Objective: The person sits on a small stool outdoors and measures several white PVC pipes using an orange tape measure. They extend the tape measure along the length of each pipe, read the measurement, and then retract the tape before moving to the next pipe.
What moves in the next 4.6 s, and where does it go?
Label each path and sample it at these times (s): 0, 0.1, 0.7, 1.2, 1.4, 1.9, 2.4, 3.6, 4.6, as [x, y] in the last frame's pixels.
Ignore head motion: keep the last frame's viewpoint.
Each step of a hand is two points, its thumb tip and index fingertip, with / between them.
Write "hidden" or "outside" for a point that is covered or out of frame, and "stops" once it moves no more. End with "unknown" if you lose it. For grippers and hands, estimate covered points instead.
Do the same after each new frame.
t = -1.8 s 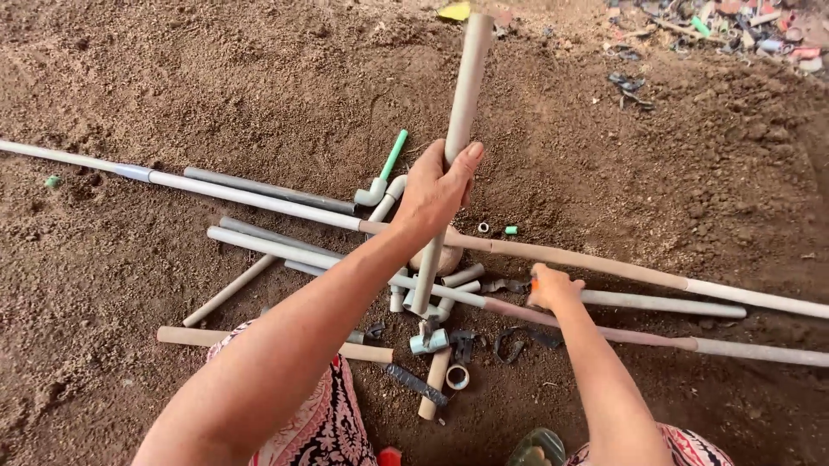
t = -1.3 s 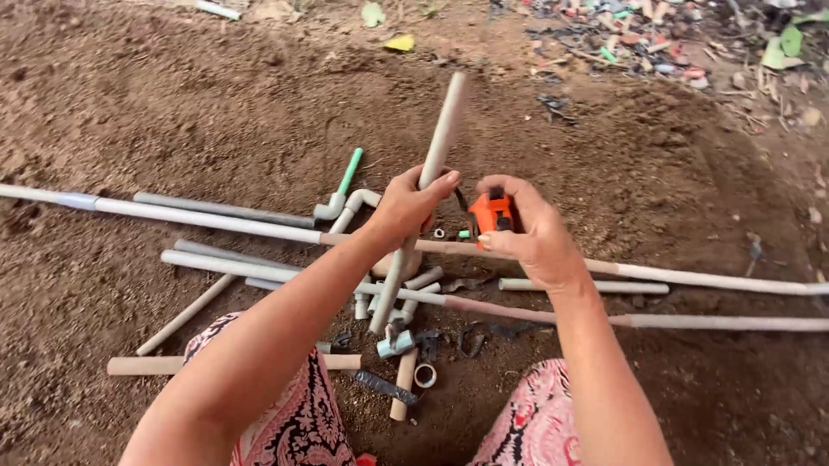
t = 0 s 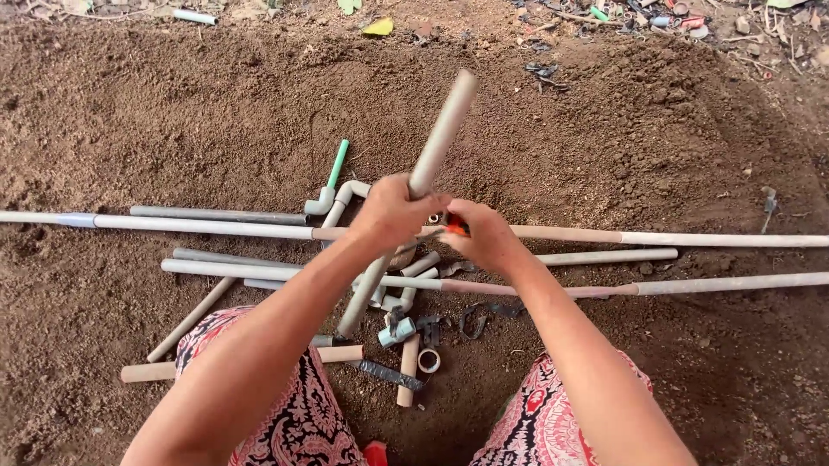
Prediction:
orange tape measure: [456, 224] [467, 234] [460, 265] [465, 262] [460, 266] [452, 276] [450, 277] stops
short thin grey PVC pipe: [405, 211] [397, 192] [322, 149] [390, 163] [400, 167] [410, 183] [411, 185] [380, 169] [331, 156]
left hand: [445, 202]/[428, 210] [439, 185]/[430, 195] [280, 79]/[338, 102] [374, 118]/[405, 125] [382, 125]/[407, 126] [397, 128]/[422, 140] [395, 129]/[417, 144] [359, 105]/[382, 121] [255, 80]/[296, 88]
right hand: [447, 245]/[446, 225] [458, 252]/[459, 237] [437, 251]/[434, 240] [438, 239]/[441, 233] [434, 242]/[437, 236] [420, 254]/[425, 248] [416, 258]/[421, 250] [415, 275]/[434, 239] [429, 283]/[432, 259]

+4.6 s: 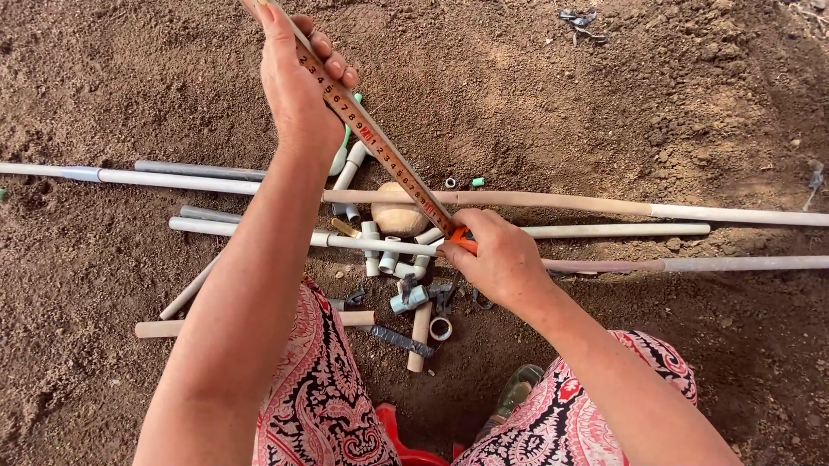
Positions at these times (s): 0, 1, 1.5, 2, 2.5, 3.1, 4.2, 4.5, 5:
orange tape measure: [464, 241] [468, 238] [469, 238] [468, 238] [469, 237] [468, 237] [564, 196] [505, 236] [488, 288]
short thin grey PVC pipe: [347, 106] [349, 106] [351, 105] [351, 107] [354, 107] [358, 107] [387, 171] [349, 106] [222, 184]
short wider white PVC pipe: [227, 229] [227, 229] [227, 229] [227, 229] [227, 229] [227, 229] [227, 229] [227, 229] [281, 221]
long white and pink PVC pipe: [589, 267] [589, 267] [589, 267] [589, 267] [589, 267] [589, 267] [589, 267] [589, 267] [561, 272]
left hand: [265, 8]/[310, 24] [265, 14]/[310, 26] [266, 15]/[312, 26] [267, 17]/[313, 29] [270, 17]/[316, 29] [280, 17]/[322, 28] [440, 163]/[420, 163] [376, 94]/[339, 121] [284, 96]/[255, 93]
right hand: [445, 251]/[450, 226] [448, 248]/[454, 219] [448, 246]/[456, 220] [449, 247]/[456, 218] [450, 246]/[457, 218] [450, 246]/[456, 222] [536, 184]/[575, 149] [476, 234]/[490, 207] [483, 276]/[474, 253]

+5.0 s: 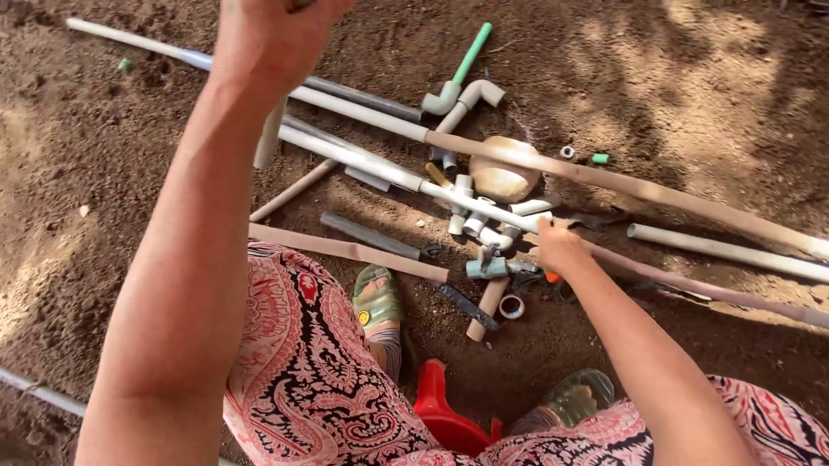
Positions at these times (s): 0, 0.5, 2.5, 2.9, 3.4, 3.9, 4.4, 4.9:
orange tape measure: [552, 269] [611, 223] [605, 206] [647, 234] [627, 209] [598, 183] [588, 185] [591, 191]
short thin grey PVC pipe: [276, 97] [280, 91] [176, 29] [434, 84] [444, 175] [526, 144] [528, 157] [537, 147]
short wider white PVC pipe: [339, 153] [331, 93] [214, 41] [489, 90] [459, 218] stops
long white and pink PVC pipe: [654, 274] [707, 232] [746, 296] stops
left hand: outside [306, 30]/[289, 47] outside [472, 35]/[463, 39] [486, 140]/[461, 139] [581, 164]/[574, 154] [591, 179]/[589, 148] [593, 161]/[586, 144]
right hand: [549, 255]/[544, 227] [588, 197]/[579, 169] [593, 171]/[602, 166] [629, 225]/[652, 141] [578, 224]/[627, 127] [541, 200]/[602, 100] [534, 196]/[577, 133] [547, 195]/[588, 152]

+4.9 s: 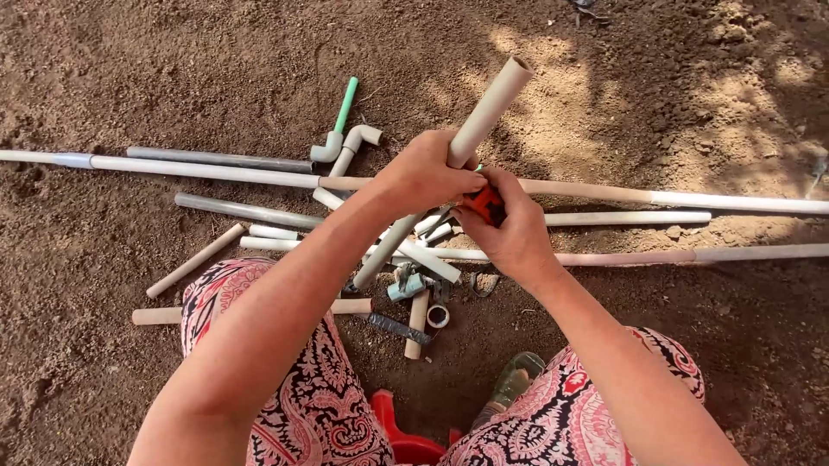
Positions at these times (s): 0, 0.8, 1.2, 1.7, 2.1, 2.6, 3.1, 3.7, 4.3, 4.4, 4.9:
orange tape measure: [483, 203] [481, 219] [494, 224] [489, 230] [534, 218] [535, 207] [530, 210] [526, 214] [522, 216] [518, 216] [503, 217]
short thin grey PVC pipe: [438, 177] [355, 137] [374, 247] [372, 251] [410, 167] [414, 155] [437, 150] [440, 150] [443, 158] [445, 161] [449, 171]
short wider white PVC pipe: [392, 238] [392, 238] [392, 238] [396, 230] [490, 157] [508, 147] [493, 129] [492, 129] [489, 140] [490, 143] [493, 159]
left hand: [479, 181]/[473, 169] [355, 52]/[349, 70] [354, 220]/[344, 222] [383, 229]/[382, 211] [445, 110]/[438, 97] [469, 105]/[462, 82] [484, 104]/[477, 81] [486, 106]/[475, 81] [488, 112]/[476, 94] [488, 112]/[475, 96] [499, 113]/[482, 126]
right hand: [452, 213]/[475, 175] [462, 224]/[457, 200] [478, 234]/[478, 217] [476, 240]/[472, 231] [516, 218]/[510, 204] [513, 191]/[516, 174] [503, 196]/[506, 182] [502, 198]/[507, 184] [497, 201]/[506, 188] [492, 204]/[501, 196] [479, 218]/[490, 205]

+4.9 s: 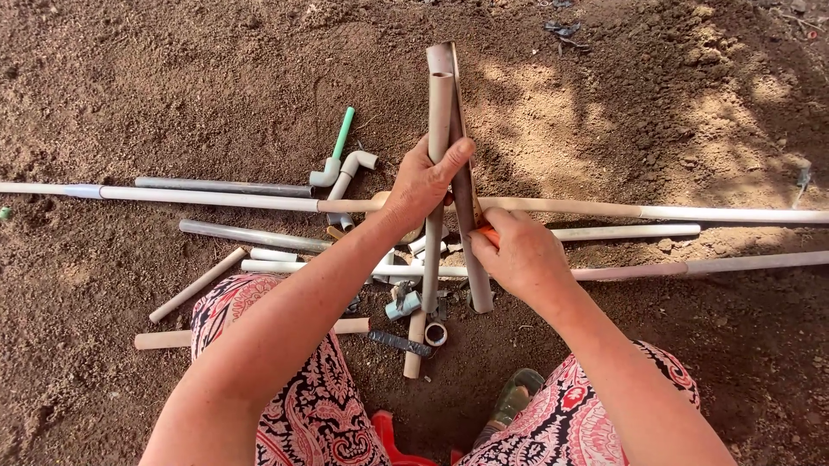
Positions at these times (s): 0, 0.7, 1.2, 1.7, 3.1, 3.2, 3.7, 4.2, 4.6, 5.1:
orange tape measure: [488, 237] [495, 229] [508, 235] [506, 233] [504, 241] [499, 242] [496, 257] [498, 276] [490, 261] [519, 215]
short thin grey PVC pipe: [435, 194] [402, 138] [362, 126] [357, 122] [357, 176] [351, 179] [333, 167] [340, 168] [352, 166] [345, 169]
short wider white PVC pipe: [462, 184] [426, 128] [393, 107] [385, 103] [379, 156] [377, 162] [361, 157] [371, 167] [383, 159] [364, 167]
left hand: [478, 140]/[465, 152] [435, 91]/[431, 95] [361, 43]/[363, 39] [351, 45]/[352, 29] [349, 100]/[358, 116] [339, 103]/[352, 118] [330, 97]/[338, 112] [341, 103]/[341, 79] [381, 112]/[371, 101] [384, 135]/[371, 118]
right hand: [465, 238]/[476, 226] [476, 241]/[482, 217] [488, 250]/[485, 218] [486, 249]/[483, 211] [491, 258]/[492, 230] [484, 259]/[485, 231] [471, 262]/[468, 242] [478, 272]/[465, 257] [463, 261]/[458, 239] [504, 212]/[533, 159]

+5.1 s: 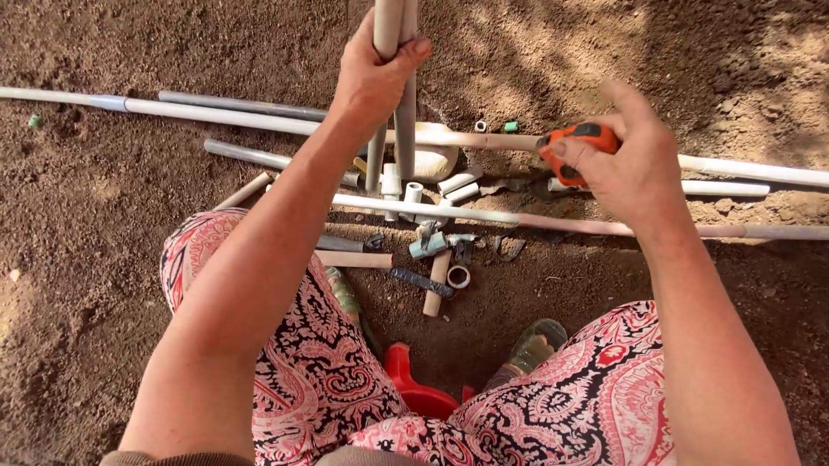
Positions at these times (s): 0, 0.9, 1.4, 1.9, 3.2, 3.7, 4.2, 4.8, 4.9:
orange tape measure: [578, 153] [571, 156] [559, 159] [549, 162] [557, 162] [567, 152] [556, 143] stops
short thin grey PVC pipe: [381, 84] [371, 194] [358, 199] [325, 186] [380, 242] stops
short wider white PVC pipe: [405, 78] [382, 179] [374, 190] [339, 173] [413, 207] stops
left hand: [429, 45]/[415, 23] [395, 188]/[392, 169] [387, 192]/[384, 175] [304, 131]/[305, 133] [549, 165]/[547, 152] [534, 148]/[536, 151] [534, 123]/[523, 126] outside outside
right hand: [562, 148]/[606, 84] [550, 155]/[584, 86] [533, 159]/[569, 90] [525, 169]/[547, 101] [524, 190]/[538, 115] [549, 168]/[565, 107] [547, 157]/[541, 118] [534, 163]/[535, 142] [538, 156]/[534, 135]

